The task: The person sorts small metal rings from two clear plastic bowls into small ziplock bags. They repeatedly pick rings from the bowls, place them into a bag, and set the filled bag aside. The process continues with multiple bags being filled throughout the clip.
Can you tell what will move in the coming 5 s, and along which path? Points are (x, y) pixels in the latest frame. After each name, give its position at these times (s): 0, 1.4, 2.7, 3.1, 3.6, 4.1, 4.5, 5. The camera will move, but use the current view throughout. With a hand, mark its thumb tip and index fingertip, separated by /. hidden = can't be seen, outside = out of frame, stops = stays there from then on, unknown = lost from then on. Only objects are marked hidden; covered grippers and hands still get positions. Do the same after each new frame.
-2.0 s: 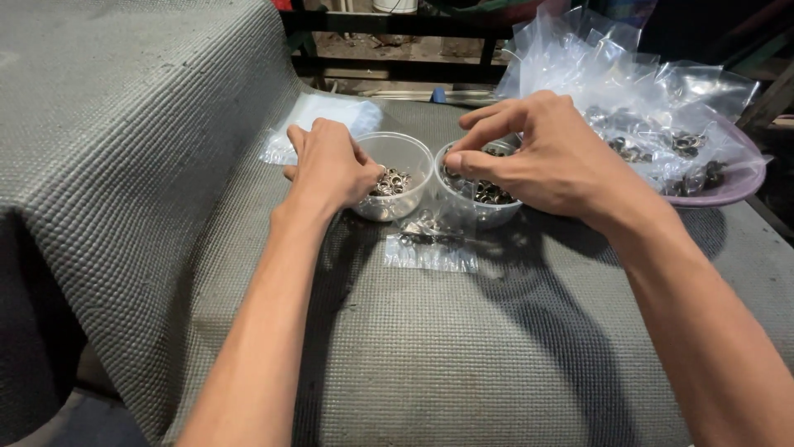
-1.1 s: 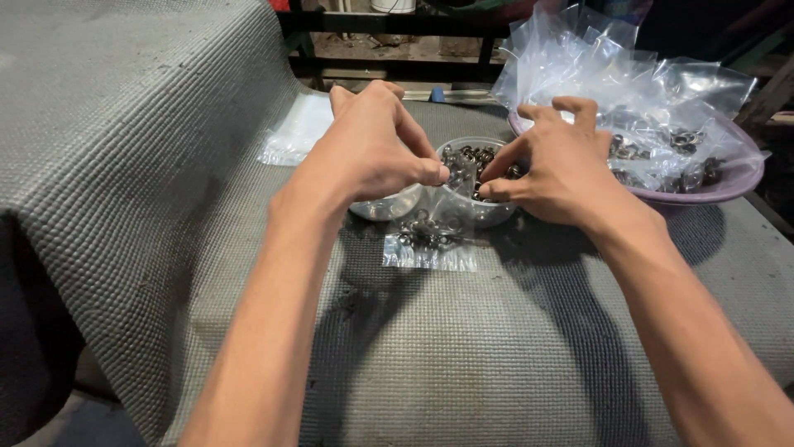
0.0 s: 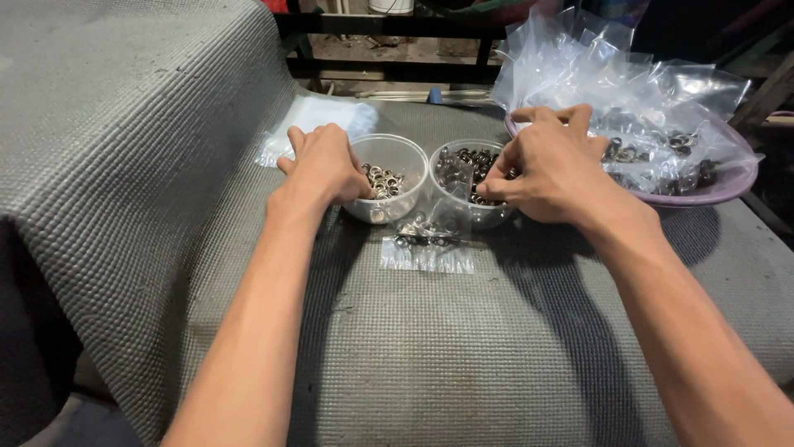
left hand: (361, 196)/(361, 183) (430, 136)/(415, 142) (386, 188)/(367, 188) (349, 194)/(359, 184) (345, 180)/(357, 189) (389, 159)/(383, 172) (444, 158)/(428, 171) (391, 187)/(424, 178)
right hand: (483, 190)/(494, 197) (469, 208)/(486, 203) (448, 146)/(446, 147) (480, 131)/(477, 136) (465, 182)/(470, 179) (464, 186)/(469, 184) (463, 188)/(470, 181) (482, 206)/(470, 173)

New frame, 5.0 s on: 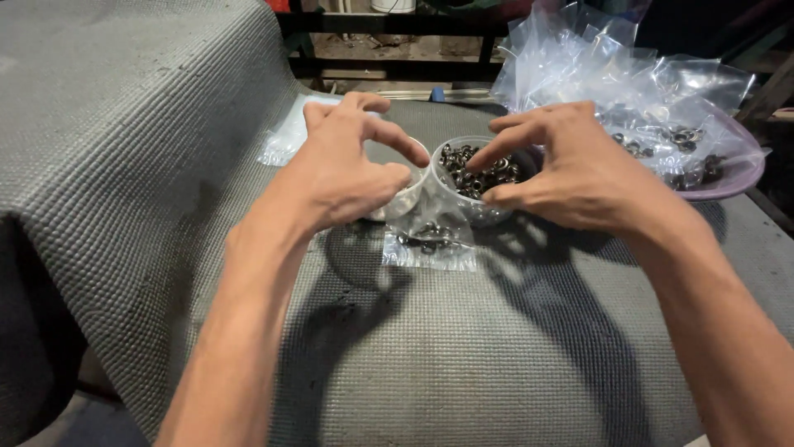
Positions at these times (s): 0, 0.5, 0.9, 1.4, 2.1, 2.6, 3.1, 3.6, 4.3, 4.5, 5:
small clear bag with metal rings: (431, 227) (433, 215) (441, 193) (446, 156) (459, 169) (481, 172) (483, 183) (469, 178) (485, 152) (598, 81) (584, 122)
left hand: (392, 183)/(425, 174) (413, 150)/(434, 150) (421, 132)/(405, 75) (447, 151)/(431, 127) (460, 157)/(460, 171) (454, 148)/(469, 171) (489, 229)/(482, 205) (455, 176)/(459, 171) (392, 111)/(394, 111) (378, 103)/(374, 98) (410, 169)/(386, 164)
right hand: (485, 202)/(472, 169) (463, 175)/(475, 180) (474, 154)/(464, 153) (495, 108)/(502, 110) (512, 91)/(524, 107) (529, 84)/(531, 100) (549, 99)/(544, 106) (503, 182)/(495, 182) (536, 175)/(526, 169) (628, 88)/(630, 85) (582, 101)/(608, 85)

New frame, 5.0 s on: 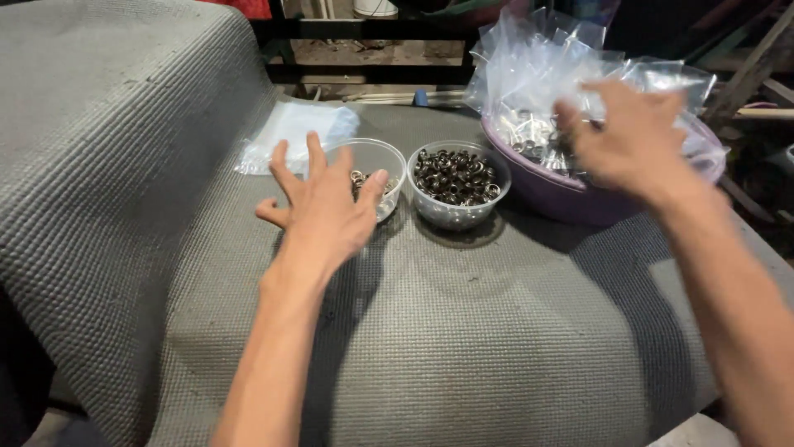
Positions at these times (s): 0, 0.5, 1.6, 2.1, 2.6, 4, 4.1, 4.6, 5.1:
left hand: (383, 175)/(360, 171) (409, 196)/(308, 142) (407, 195)/(299, 143) (405, 198)/(293, 144) (401, 191)/(306, 134) (367, 197)/(363, 191) (367, 195)/(363, 190) (357, 190)/(364, 191) (355, 182)/(356, 170)
right hand: (548, 105)/(574, 88) (523, 134)/(570, 105) (503, 174)/(550, 121) (447, 223)/(463, 217) (437, 192)/(462, 194) (441, 183)/(429, 167) (437, 184)/(430, 172) (425, 191)/(432, 194) (429, 185)/(433, 163)

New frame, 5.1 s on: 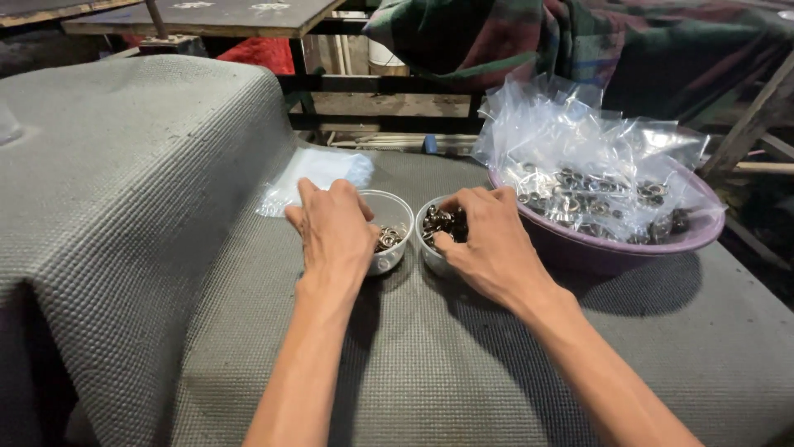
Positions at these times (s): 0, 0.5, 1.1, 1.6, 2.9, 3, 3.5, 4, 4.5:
empty clear ziplock bag: hidden hidden hidden (311, 177) (443, 229) (447, 235) (442, 248) (450, 255) (459, 267)
left hand: (368, 229)/(368, 217) (370, 236)/(381, 239) (367, 171)/(369, 173) (312, 213)/(307, 206) (456, 261)/(456, 249) (478, 280)/(457, 248) (437, 197)/(423, 197) (429, 201)/(416, 202) (455, 246)/(435, 241)
right hand: (438, 235)/(441, 213) (438, 239)/(441, 236) (440, 222)/(437, 224) (457, 228)/(451, 230) (449, 181)/(450, 192) (470, 194)/(463, 190) (454, 239)/(438, 231) (455, 237)/(455, 248) (469, 239)/(477, 243)

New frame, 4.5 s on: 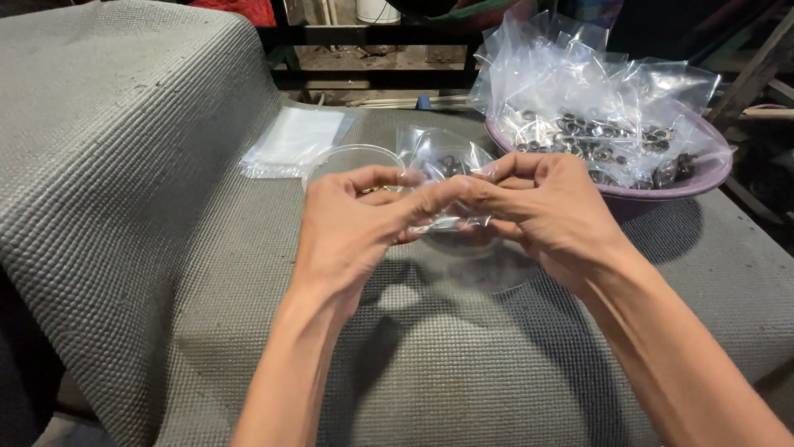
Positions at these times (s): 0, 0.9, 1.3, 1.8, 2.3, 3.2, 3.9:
empty clear ziplock bag: (457, 214) (410, 251) (404, 257) (421, 255) (405, 263) (395, 261) (404, 262)
left hand: (452, 187)/(431, 187) (414, 201)/(417, 206) (408, 184)/(411, 199) (440, 225)/(404, 182) (403, 229)/(395, 231) (383, 226)/(390, 216) (395, 226)/(394, 226)
right hand: (467, 185)/(476, 189) (453, 196)/(447, 190) (471, 159)/(466, 187) (464, 189)/(465, 181) (455, 201)/(463, 208) (446, 202)/(454, 202) (453, 188)/(457, 152)

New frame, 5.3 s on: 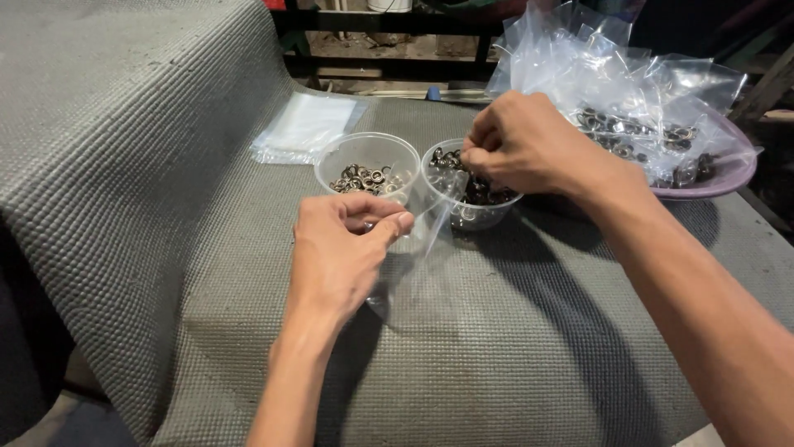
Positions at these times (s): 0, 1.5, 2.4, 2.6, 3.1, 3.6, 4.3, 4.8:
empty clear ziplock bag: (419, 253) (434, 247) (441, 240) (441, 238) (437, 245) (444, 254) (460, 258) (454, 251)
left hand: (405, 219)/(409, 208) (437, 220)/(424, 224) (427, 197)/(418, 211) (425, 189)/(421, 192) (431, 197)/(419, 202) (425, 184)/(400, 170) (427, 142)/(429, 180) (428, 159)/(425, 179)
right hand: (471, 153)/(471, 164) (455, 143)/(448, 164) (490, 148)/(481, 161) (462, 214)/(454, 220) (522, 171)/(509, 173) (467, 246)/(458, 248) (493, 240)/(482, 249) (490, 238)/(479, 243)

